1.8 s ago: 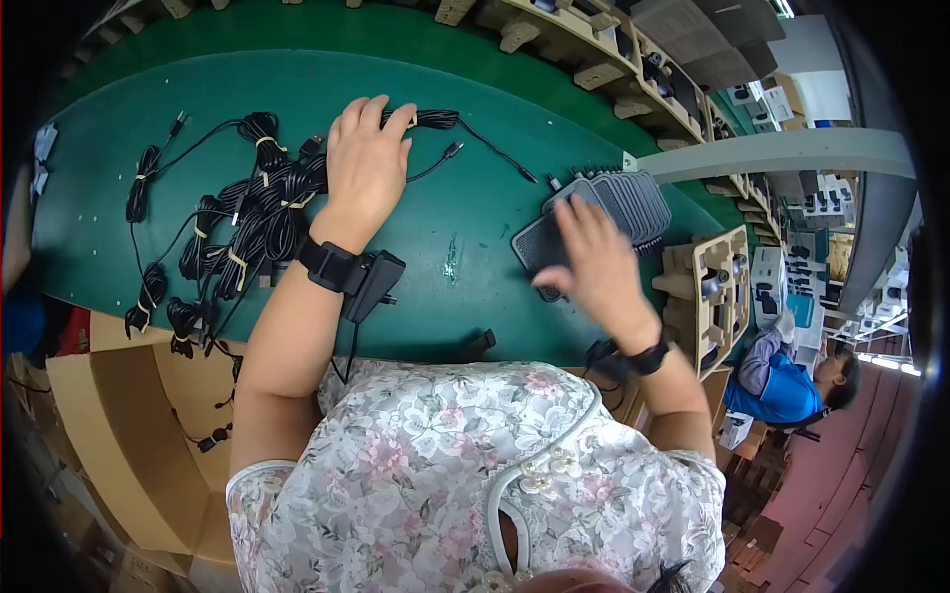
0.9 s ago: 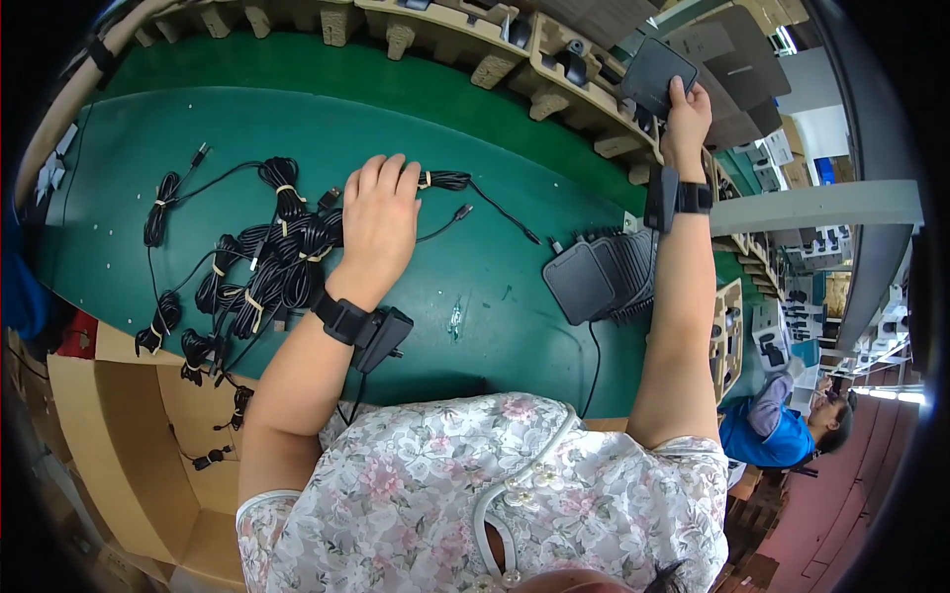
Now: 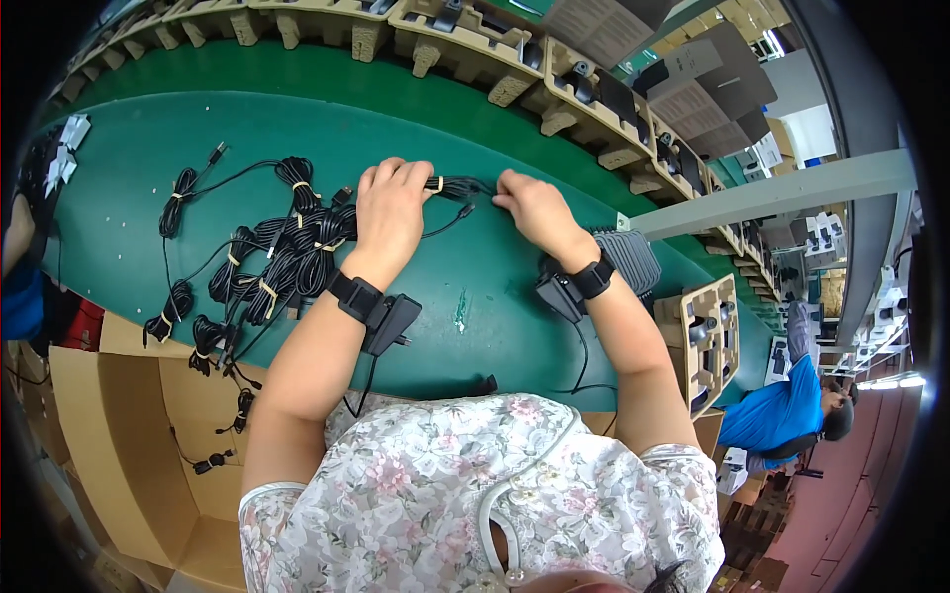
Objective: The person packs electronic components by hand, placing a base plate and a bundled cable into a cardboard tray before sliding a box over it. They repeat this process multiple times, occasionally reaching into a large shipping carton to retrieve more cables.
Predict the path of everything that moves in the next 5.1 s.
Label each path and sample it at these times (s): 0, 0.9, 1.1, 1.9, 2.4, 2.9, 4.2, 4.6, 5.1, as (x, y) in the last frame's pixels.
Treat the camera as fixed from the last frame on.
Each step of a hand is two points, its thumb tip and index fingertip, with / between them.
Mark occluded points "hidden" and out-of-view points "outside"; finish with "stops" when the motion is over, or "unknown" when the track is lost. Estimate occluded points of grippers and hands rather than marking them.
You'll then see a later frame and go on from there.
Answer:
black square base plate: (567, 275) (567, 275) (567, 275) (567, 275) (567, 275) (567, 275) (510, 195) (626, 73) (576, 67)
bundled black cable: (445, 187) (494, 231) (518, 147) (587, 72) (601, 91) (602, 89) hidden hidden hidden
left hand: (425, 191)/(429, 171) (483, 238)/(496, 203) (476, 221)/(471, 160) (463, 227)/(473, 187) (462, 233)/(469, 199) (452, 232)/(462, 203) (475, 223)/(467, 199) (465, 229)/(471, 188) (455, 219)/(458, 190)
right hand: (497, 197)/(505, 185) (487, 243)/(476, 212) (547, 160)/(549, 135) (591, 77)/(603, 77) (595, 79)/(604, 81) (599, 90)/(597, 89) (552, 187)/(553, 173) (656, 55)/(652, 49) (582, 65)/(584, 56)

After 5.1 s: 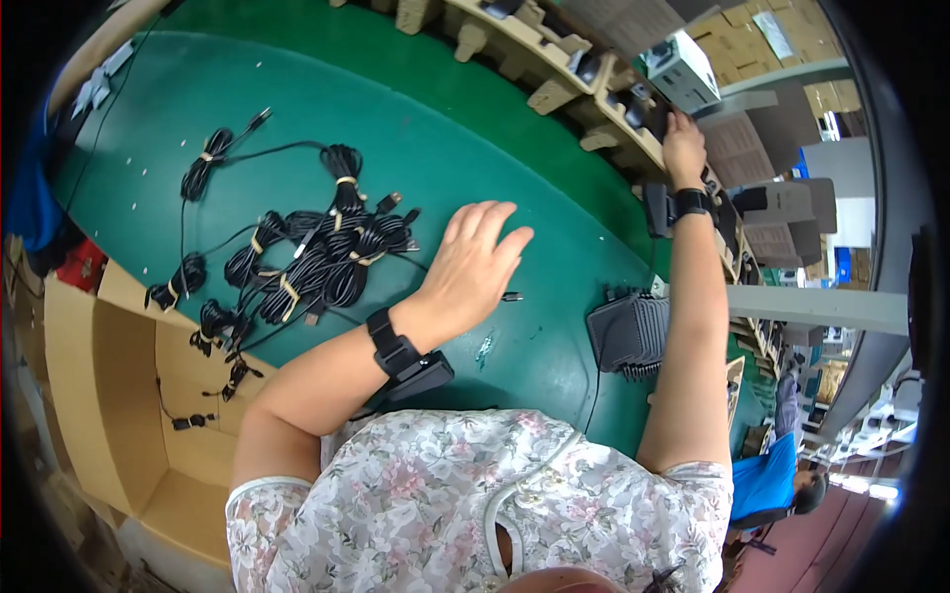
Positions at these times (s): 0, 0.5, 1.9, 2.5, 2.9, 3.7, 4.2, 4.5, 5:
bundled black cable: hidden hidden (632, 223) (554, 207) (521, 307) (662, 108) (657, 123) (656, 122) (665, 136)
left hand: (513, 259)/(524, 232) (521, 263)/(533, 235) (550, 256)/(556, 211) (542, 241)/(546, 245) (542, 289)/(533, 308) (505, 238)/(506, 228) (507, 247)/(507, 234) (502, 243)/(503, 230) (476, 223)/(472, 181)
right hand: (669, 118)/(673, 109) (405, 219)/(386, 188) (644, 222)/(642, 202) (550, 218)/(572, 186) (542, 309)/(526, 256) (661, 118)/(665, 121) (651, 119)/(662, 117) (657, 125)/(666, 121) (663, 133)/(661, 126)

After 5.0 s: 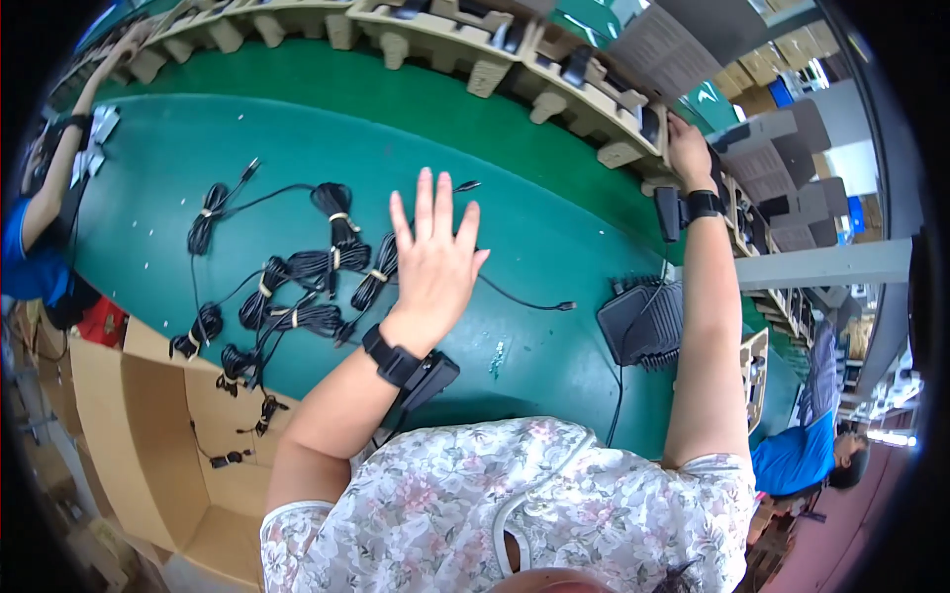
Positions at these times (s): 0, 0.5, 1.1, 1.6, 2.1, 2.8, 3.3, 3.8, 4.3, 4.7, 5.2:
black square base plate: (628, 325) (628, 325) (634, 307) (642, 234) (691, 113) (683, 127) stops
bundled black cable: hidden hidden (446, 239) (450, 196) (472, 219) (458, 196) (510, 222) (512, 252) (664, 82) (656, 69) (635, 66)
left hand: (482, 247)/(472, 205) (480, 242)/(469, 201) (446, 252)/(431, 216) (461, 204)/(434, 175) (464, 236)/(456, 200) (473, 208)/(449, 182) (514, 237)/(500, 194) (508, 262)/(505, 199) (503, 247)/(497, 182) (498, 246)/(494, 188) (492, 251)/(492, 195)
right hand: (668, 124)/(666, 116) (656, 239)/(669, 218) (620, 325)/(654, 282) (665, 240)/(667, 225) (701, 125)/(706, 125) (578, 131)/(582, 94) (544, 191)/(536, 160) (521, 277)/(511, 229) (658, 83)/(667, 78) (652, 77)/(654, 82) (623, 73)/(632, 72)

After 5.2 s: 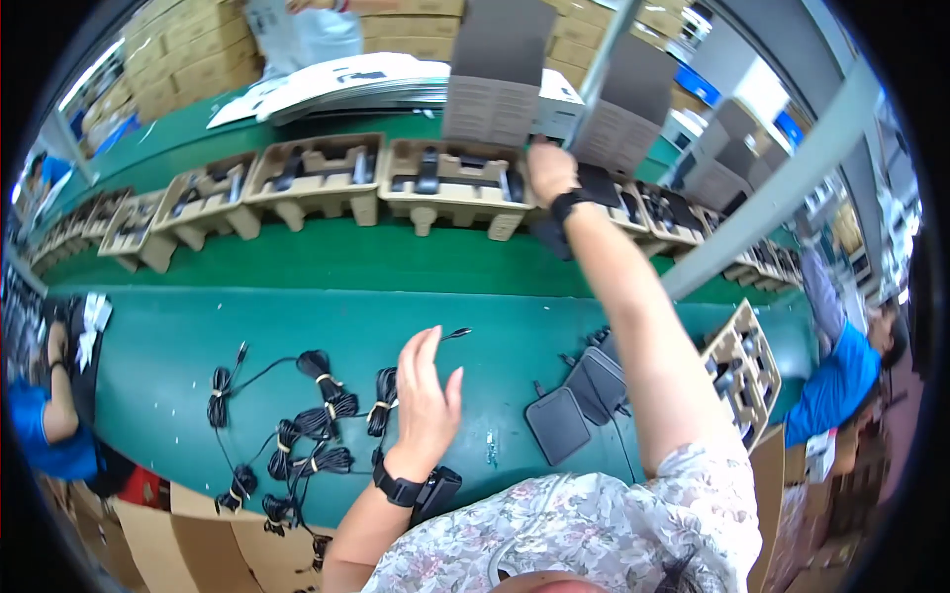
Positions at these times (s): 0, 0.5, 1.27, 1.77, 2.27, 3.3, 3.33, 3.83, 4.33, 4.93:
black square base plate: (558, 425) (558, 425) (558, 425) (527, 413) (478, 378) (499, 212) stops
bundled black cable: (383, 402) (383, 402) (383, 402) (383, 402) (383, 402) (383, 402) (383, 402) (402, 291) (410, 375) (519, 145)
right hand: (531, 157)/(539, 151) (539, 163)/(551, 166) (570, 377)/(578, 329) (539, 438)/(527, 411) (505, 376)/(500, 333) (456, 246)/(435, 234) (437, 283)/(414, 274) (402, 309)/(396, 294) (437, 374)/(425, 346) (522, 150)/(527, 138)

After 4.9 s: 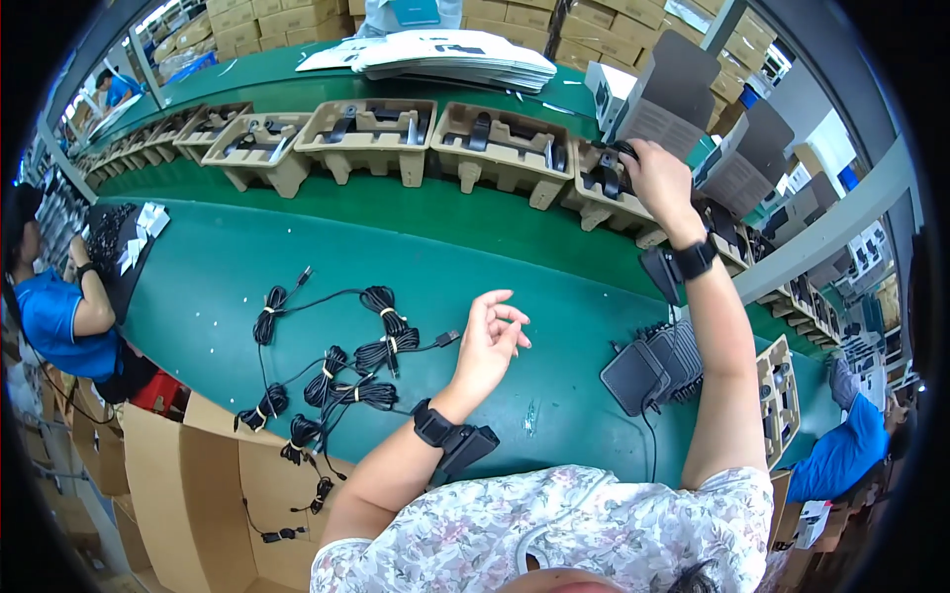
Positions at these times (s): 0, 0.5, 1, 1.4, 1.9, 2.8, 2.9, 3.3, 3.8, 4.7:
black square base plate: (632, 378) (632, 378) (632, 378) (632, 378) (632, 378) (604, 358) (589, 345) (521, 299) (537, 314) (567, 211)
bundled black cable: (622, 153) (586, 157) (589, 160) (601, 165) hidden hidden hidden hidden hidden hidden
right hand: (623, 159)/(628, 151) (588, 160)/(590, 162) (586, 167)/(588, 164) (591, 167)/(601, 164) (594, 196)/(607, 179) (601, 392)/(618, 341) (584, 382)/(604, 328) (565, 305)/(557, 297) (565, 260)/(544, 251) (590, 211)/(582, 212)

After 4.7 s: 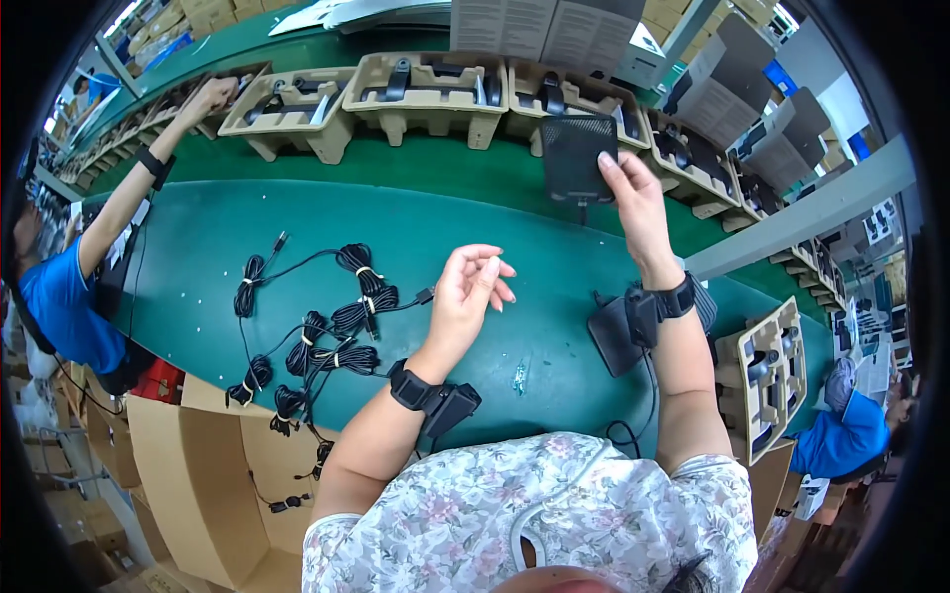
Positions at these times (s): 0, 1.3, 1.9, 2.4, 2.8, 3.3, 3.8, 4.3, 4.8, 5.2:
black square base plate: (579, 157) hidden hidden hidden (626, 102) stops
bundled black cable: (361, 268) (361, 268) (399, 233) (484, 246) (516, 303) (598, 82) (570, 76) (570, 79) hidden hidden
left hand: (492, 264)/(498, 252) (520, 269)/(517, 255) (461, 240)/(444, 220) (498, 242)/(520, 242) (517, 273)/(528, 290) (486, 253)/(489, 248) (489, 266)/(491, 257) (478, 275)/(479, 262) (462, 264)/(460, 250) (471, 268)/(470, 255)
right hand: (606, 159)/(598, 159) (481, 124)/(484, 113) (427, 236)/(411, 201) (502, 249)/(506, 192) (527, 311)/(507, 261) (595, 76)/(606, 79) (574, 74)/(581, 76) (547, 84)/(563, 87) (604, 168)/(611, 153) (579, 335)/(602, 282)

